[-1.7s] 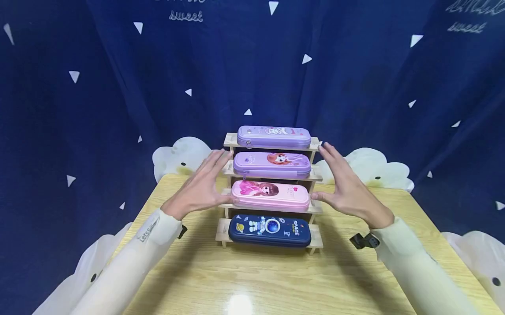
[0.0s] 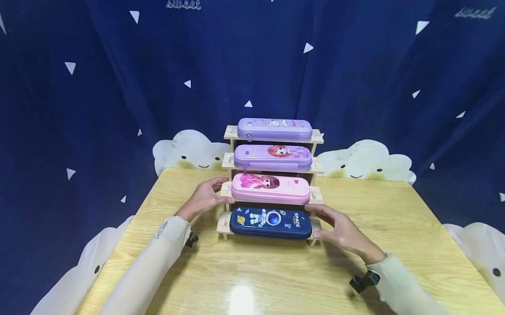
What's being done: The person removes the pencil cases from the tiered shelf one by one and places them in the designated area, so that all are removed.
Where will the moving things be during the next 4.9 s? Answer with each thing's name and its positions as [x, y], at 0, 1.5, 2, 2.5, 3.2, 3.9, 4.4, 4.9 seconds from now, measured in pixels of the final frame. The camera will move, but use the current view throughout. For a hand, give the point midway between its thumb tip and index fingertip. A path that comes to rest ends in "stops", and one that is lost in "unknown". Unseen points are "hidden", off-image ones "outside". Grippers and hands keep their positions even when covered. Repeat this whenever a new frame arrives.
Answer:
navy astronaut pencil case: [271, 222] [269, 223] [265, 226] [285, 200] [342, 157] [367, 169] [347, 198] [340, 204]
right hand: [310, 220] [289, 224] [287, 226] [309, 204] [363, 170] [382, 180] [360, 204] [351, 214]

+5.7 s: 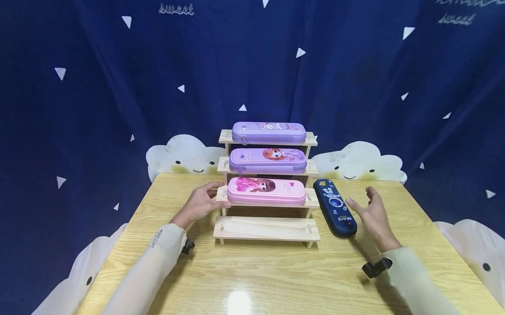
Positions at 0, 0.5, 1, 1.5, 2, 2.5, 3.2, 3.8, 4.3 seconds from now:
right hand: [360, 191] [346, 169] [314, 178] [302, 185] [297, 188] [292, 190] [286, 191] stops

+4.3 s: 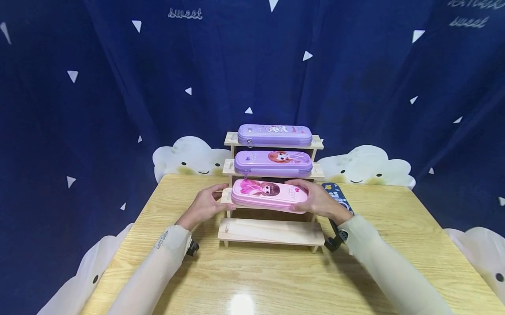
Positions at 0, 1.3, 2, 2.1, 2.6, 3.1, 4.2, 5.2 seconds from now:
pink princess pencil case: [270, 195] [270, 195] [280, 182] [283, 180] [302, 164] [329, 151] [376, 146] [372, 179]
right hand: [289, 196] [290, 195] [301, 184] [303, 182] [323, 169] [350, 158] [393, 159] [387, 188]

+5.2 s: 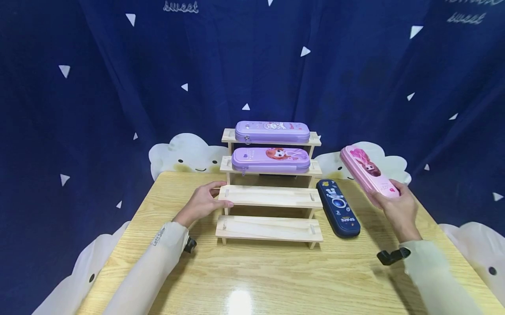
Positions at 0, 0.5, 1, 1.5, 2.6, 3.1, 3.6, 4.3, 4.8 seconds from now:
pink princess pencil case: [369, 176] [366, 186] [362, 195] [358, 201] [355, 204] stops
right hand: [383, 185] [380, 195] [376, 202] [371, 210] [367, 211] [374, 188] [355, 162] [319, 154] [313, 154]

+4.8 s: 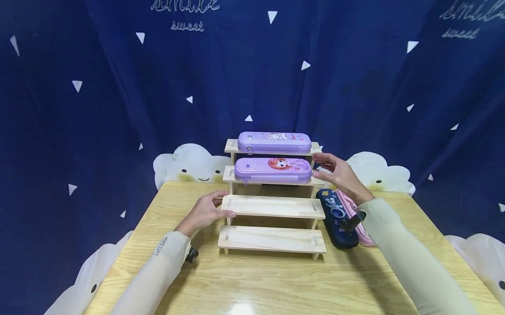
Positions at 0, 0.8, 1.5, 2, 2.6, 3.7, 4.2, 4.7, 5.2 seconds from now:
purple pencil case with red-haired girl: [273, 170] [273, 170] [272, 171] [270, 172] [270, 176] [307, 141] [353, 128] [384, 135] [396, 157]
right hand: [315, 163] [305, 165] [294, 168] [290, 171] [290, 175] [329, 147] [372, 140] [401, 148] [410, 169]

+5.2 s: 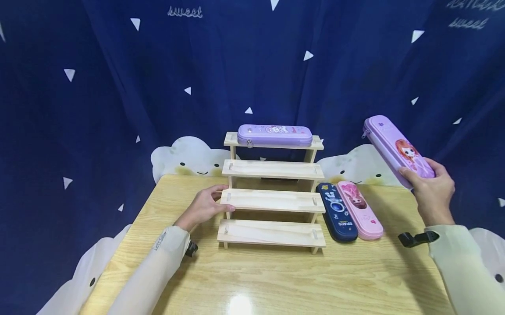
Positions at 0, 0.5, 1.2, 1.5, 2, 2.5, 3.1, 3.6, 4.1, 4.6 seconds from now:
purple pencil case with red-haired girl: [398, 151] [401, 176] [389, 203] [383, 206] stops
right hand: [411, 164] [414, 188] [404, 209] [397, 213] [393, 216] [395, 215] [403, 184] [394, 146] [367, 124] [342, 120]

